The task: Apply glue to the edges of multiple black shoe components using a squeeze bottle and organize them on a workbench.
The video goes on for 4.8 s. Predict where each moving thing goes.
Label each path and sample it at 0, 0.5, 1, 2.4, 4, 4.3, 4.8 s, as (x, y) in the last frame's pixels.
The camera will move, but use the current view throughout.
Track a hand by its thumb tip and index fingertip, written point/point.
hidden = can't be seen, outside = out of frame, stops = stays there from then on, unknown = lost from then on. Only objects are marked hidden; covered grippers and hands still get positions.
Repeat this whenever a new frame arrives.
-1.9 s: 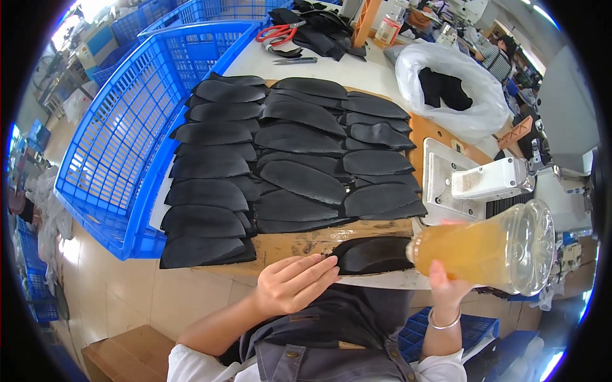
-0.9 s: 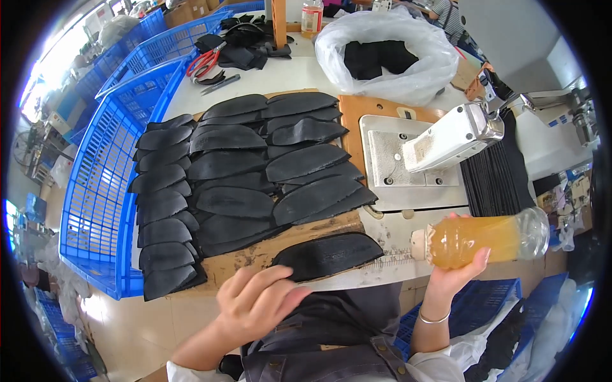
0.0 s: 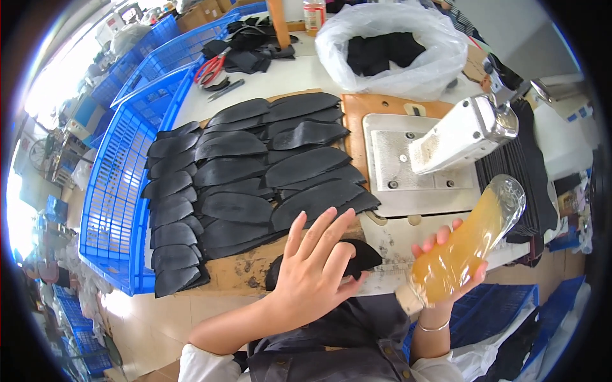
clear squeeze bottle of yellow glue: (464, 248) (427, 248) (444, 255) (360, 263) (476, 238) (458, 250) (436, 250)
black curved shoe piece: (330, 262) (254, 229) (245, 172) (230, 180) stops
black curved shoe piece: hidden (335, 260) (335, 260) (335, 260) (341, 260) (329, 261) (214, 214)
left hand: (356, 276)/(345, 258) (254, 234)/(238, 235) (244, 187)/(238, 181) (273, 291)/(280, 282) (353, 277)/(354, 246) (340, 271)/(333, 265) (217, 230)/(207, 230)
right hand: (487, 265)/(455, 219) (447, 281)/(413, 233) (464, 284)/(431, 235) (298, 291)/(322, 227) (488, 250)/(469, 216) (484, 273)/(453, 221) (464, 276)/(429, 226)

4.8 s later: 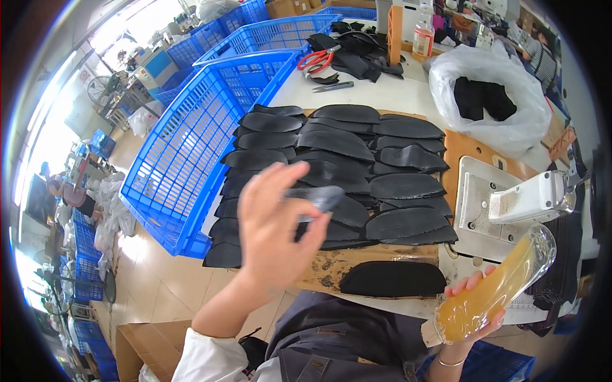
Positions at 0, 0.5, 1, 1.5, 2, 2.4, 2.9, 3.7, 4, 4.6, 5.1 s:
clear squeeze bottle of yellow glue: (491, 289) (499, 298) (425, 306) (507, 281) (428, 335) (529, 305) (519, 291) (517, 292) (515, 291) (510, 289) (508, 288)
black curved shoe piece: (316, 202) (325, 216) stops
black curved shoe piece: (393, 279) (393, 279) (393, 279) (393, 279) (393, 279) (393, 279) (393, 279) (384, 278) (388, 277) (295, 211) (363, 144)
left hand: (319, 219)/(313, 216) (344, 252)/(332, 244) (341, 297)/(351, 289) (341, 294)/(350, 288) (343, 295)/(352, 289) (346, 293)/(345, 287) (417, 309)/(436, 268) (426, 297)/(433, 289) (427, 295)/(437, 281) (316, 223)/(299, 223) (360, 131)/(349, 136)
right hand: (506, 315)/(490, 268) (508, 322)/(499, 269) (348, 324)/(389, 257) (455, 288)/(503, 251) (367, 328)/(405, 274) (496, 299)/(525, 273) (526, 305)/(521, 269) (522, 314)/(520, 265) (521, 312)/(516, 264) (516, 312)/(509, 265) (517, 310)/(508, 264)

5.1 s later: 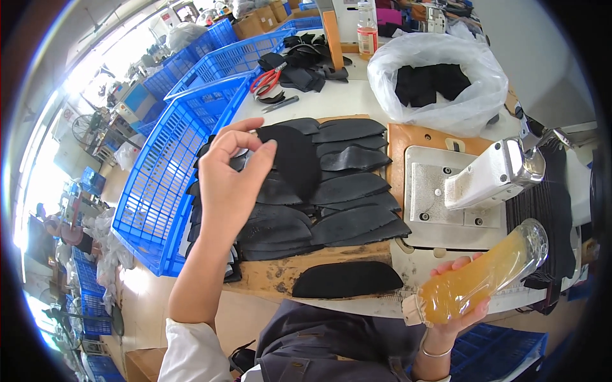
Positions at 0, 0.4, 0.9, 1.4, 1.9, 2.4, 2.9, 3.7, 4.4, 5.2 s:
clear squeeze bottle of yellow glue: (478, 277) (480, 276) (479, 275) (477, 278) (381, 296) (358, 301) (437, 312) (507, 275) (492, 275) (492, 271)
black curved shoe piece: (293, 158) (343, 182) (364, 180) (354, 194) stops
left hand: (271, 150)/(262, 156) (353, 186)/(344, 183) (384, 202)/(372, 193) (310, 285)/(310, 271) (307, 300)/(306, 294) (308, 301)/(310, 293) (305, 299)/(308, 294) (338, 307)/(330, 280) (386, 303)/(397, 259) (369, 287)/(355, 281)
right hand: (492, 300)/(476, 251) (491, 298)/(475, 250) (491, 295)/(474, 249) (487, 299)/(474, 249) (317, 324)/(363, 252) (303, 309)/(335, 251) (378, 314)/(435, 260) (517, 290)/(506, 253) (507, 290)/(493, 250) (504, 285)/(491, 247)

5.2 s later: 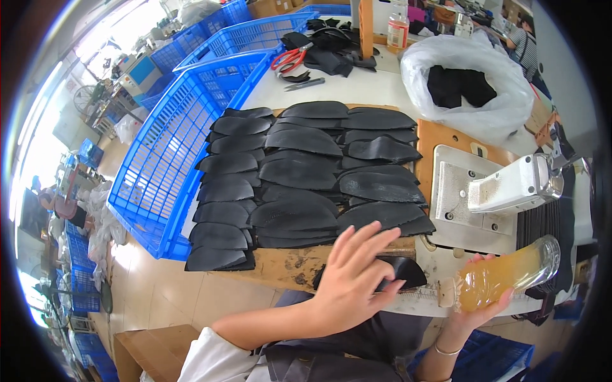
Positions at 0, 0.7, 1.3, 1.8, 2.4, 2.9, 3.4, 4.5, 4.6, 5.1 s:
clear squeeze bottle of yellow glue: (502, 276) (500, 279) (497, 279) (453, 280) (440, 279) (419, 308) (525, 288) (504, 273) stops
black curved shoe piece: (378, 273) (412, 215) (389, 224) stops
left hand: (393, 283)/(383, 276) (407, 223)/(401, 219) (388, 254)/(380, 232) (317, 293)/(324, 285) (321, 295)/(328, 287) (319, 293)/(325, 289) (334, 299)/(314, 292) (395, 301)/(407, 275) (396, 300)/(401, 277) (383, 277)/(376, 266)
right hand: (512, 290)/(503, 253) (512, 293)/(501, 253) (510, 291)/(498, 254) (407, 319)/(442, 232) (371, 285)/(416, 238) (362, 320)/(415, 258) (503, 286)/(525, 261) (513, 286)/(500, 254) stops

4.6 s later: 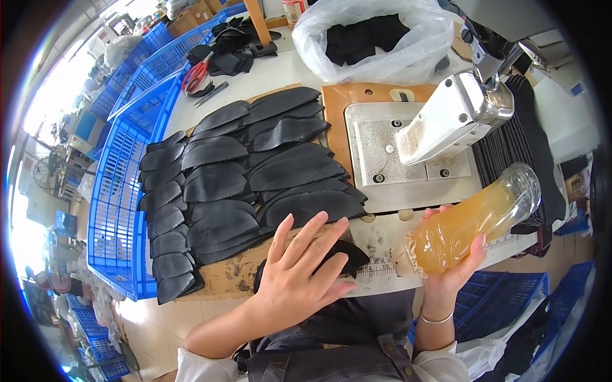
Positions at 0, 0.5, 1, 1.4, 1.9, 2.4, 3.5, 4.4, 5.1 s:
clear squeeze bottle of yellow glue: (471, 223) (468, 221) (469, 225) (469, 222) (466, 221) (468, 222) (318, 303) (372, 306) (474, 235)
black curved shoe piece: (325, 261) (323, 259) (161, 91) (237, 59) (284, 106) (280, 99) stops
left hand: (346, 285)/(340, 260) (319, 266)/(301, 257) (154, 78)/(149, 83) (245, 69)/(235, 75) (302, 97)/(292, 93) (273, 148)/(254, 135) (278, 294)/(276, 287) (272, 292)/(266, 287) (350, 284)/(346, 239)
right hand: (486, 236)/(459, 201) (485, 234)/(460, 202) (483, 238)/(460, 202) (485, 238)/(461, 202) (481, 235)/(456, 206) (480, 233)/(457, 204) (271, 302)/(287, 237) (301, 305)/(307, 243) (491, 248)/(470, 208)

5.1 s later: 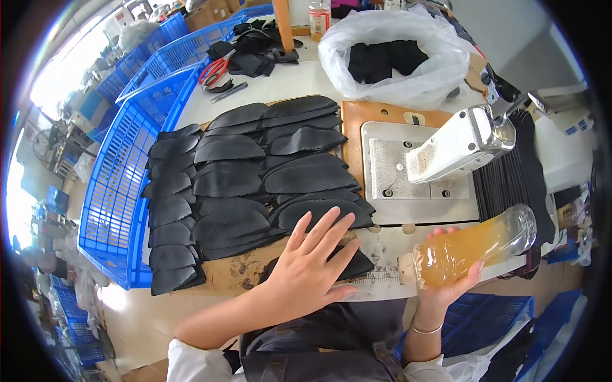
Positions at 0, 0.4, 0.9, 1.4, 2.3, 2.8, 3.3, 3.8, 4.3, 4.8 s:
clear squeeze bottle of yellow glue: (469, 250) (467, 247) (465, 246) (466, 245) (464, 245) (463, 243) (463, 243) (461, 241) (471, 243) (321, 296)
black curved shoe piece: (330, 264) (329, 263) (317, 270) (323, 266) (199, 89) (247, 97) (310, 108) (302, 105) stops
left hand: (352, 289)/(353, 246) (344, 289)/(331, 271) (357, 285)/(355, 274) (347, 274)/(341, 265) (199, 79)/(192, 86) (241, 79)/(232, 87) (315, 114)/(305, 112) (308, 106)/(285, 101) (277, 292)/(276, 277) (273, 294)/(274, 286)
right hand: (484, 263)/(467, 226) (481, 262)/(462, 225) (480, 259)/(459, 224) (480, 257)/(457, 225) (477, 259)/(459, 223) (476, 258)/(457, 223) (475, 257)/(456, 224) (476, 256)/(453, 223) (485, 256)/(463, 219) (271, 322)/(296, 245)

